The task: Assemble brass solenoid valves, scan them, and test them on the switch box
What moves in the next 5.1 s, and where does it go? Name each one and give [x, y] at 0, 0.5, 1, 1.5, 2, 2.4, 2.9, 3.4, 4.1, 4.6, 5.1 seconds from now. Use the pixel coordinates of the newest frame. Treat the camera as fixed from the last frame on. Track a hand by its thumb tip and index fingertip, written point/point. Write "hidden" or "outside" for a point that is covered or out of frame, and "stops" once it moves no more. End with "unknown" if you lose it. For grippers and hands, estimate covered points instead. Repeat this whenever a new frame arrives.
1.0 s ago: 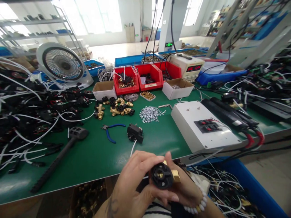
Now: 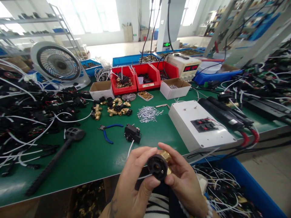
brass valve body with black collar: [159, 165] [164, 153] [168, 156] [174, 157] [167, 157] [155, 157] [156, 162] [163, 152] [170, 164] [167, 163] [150, 151]
black solenoid housing with white cable: [132, 133] [132, 133] [136, 134] [142, 134] [148, 136] [142, 134] [146, 140] [157, 135] [159, 141] [158, 143] [142, 139]
left hand: [155, 175]/[156, 151] [128, 147]/[127, 128] [136, 137]/[130, 125] [145, 137]/[137, 125] [150, 139]/[147, 127] [132, 129]/[136, 121] [142, 143]/[143, 125] [163, 159]/[147, 128] [167, 169]/[154, 135] [165, 167]/[154, 139] [151, 155]/[140, 135]
right hand: [168, 178]/[161, 144] [170, 162]/[164, 142] [171, 164]/[168, 143] [177, 166]/[174, 145] [180, 159]/[162, 150] [160, 158]/[152, 149] [164, 159]/[152, 152] [169, 149]/[160, 141] [178, 133]/[160, 126] [175, 132]/[159, 132] [177, 106]/[177, 104]

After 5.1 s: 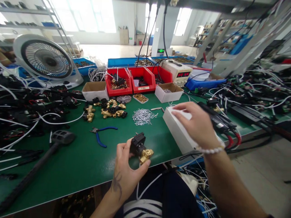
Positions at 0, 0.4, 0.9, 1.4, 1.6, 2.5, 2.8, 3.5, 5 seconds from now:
brass valve body with black collar: [145, 155] [158, 163] [166, 175] [139, 152] [141, 154] [141, 156] [148, 163] [151, 169] hidden
black solenoid housing with white cable: [138, 142] [147, 144] [155, 152] [132, 141] [134, 142] [134, 144] [141, 147] [142, 151] [134, 142]
dark gray mallet: [42, 162] [42, 162] [42, 162] [42, 162] [42, 162] [42, 162] [42, 162] [42, 162] [121, 127]
small metal retaining clip: hidden hidden hidden hidden hidden [149, 138] [148, 146] [142, 148] hidden
left hand: [146, 159]/[135, 139] [156, 170]/[142, 139] [162, 178]/[147, 146] [139, 156]/[127, 139] [142, 159]/[130, 140] [141, 158]/[129, 139] [148, 165]/[135, 139] [149, 170]/[138, 140] [141, 148]/[132, 132]
right hand: [172, 110]/[172, 109] [173, 112]/[174, 111] [180, 143]/[155, 137] [144, 124]/[142, 122] [144, 126]/[145, 126] [153, 135]/[151, 138] [152, 144]/[147, 141] [147, 150]/[142, 156] [128, 148]/[122, 145]

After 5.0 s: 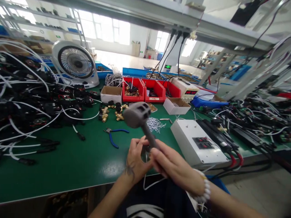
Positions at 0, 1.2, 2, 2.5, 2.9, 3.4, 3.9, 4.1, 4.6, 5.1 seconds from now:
dark gray mallet: [146, 131] hidden [211, 136] [178, 157] [182, 152] [208, 134] [211, 136] [176, 154] [212, 138] [174, 158]
left hand: [153, 154]/[145, 137] [156, 160]/[149, 139] [156, 160]/[149, 139] [154, 158]/[148, 139] [154, 158]/[148, 138] [154, 159]/[148, 139] stops

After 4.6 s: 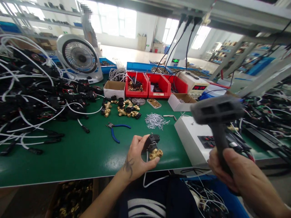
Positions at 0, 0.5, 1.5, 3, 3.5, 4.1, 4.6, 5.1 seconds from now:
black solenoid housing with white cable: [152, 142] [148, 144] [151, 149] [153, 144] [151, 145] [150, 144] [155, 144] [151, 145]
dark gray mallet: [220, 136] [175, 156] [152, 144] [188, 146] [182, 150] [177, 154] [196, 149] [179, 154]
left hand: [156, 158]/[151, 136] [156, 158]/[150, 136] [156, 162]/[157, 147] [157, 161]/[153, 137] [157, 160]/[153, 137] [157, 161]/[154, 138] stops
right hand: [209, 150]/[208, 170] [190, 159]/[196, 175] [164, 149]/[157, 150] [196, 156]/[200, 168] [191, 158]/[198, 168] [189, 159]/[195, 167] [194, 155]/[197, 165] [189, 159]/[196, 169]

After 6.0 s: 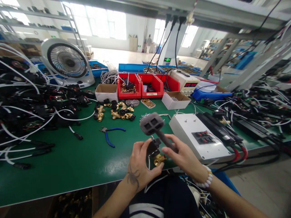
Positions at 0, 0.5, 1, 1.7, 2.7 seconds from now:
black solenoid housing with white cable: [153, 148] [152, 144] [151, 143] [148, 144] [149, 144]
dark gray mallet: [163, 138] [206, 143] [194, 145] [175, 151] [178, 151]
left hand: [158, 161]/[151, 139] [157, 158]/[150, 152] [156, 158]/[148, 152] [155, 159]/[147, 153] [156, 160]/[148, 154]
right hand: [164, 146]/[161, 140] [204, 149]/[201, 160] [196, 153]/[198, 164] [186, 156]/[194, 164] [185, 157]/[195, 165]

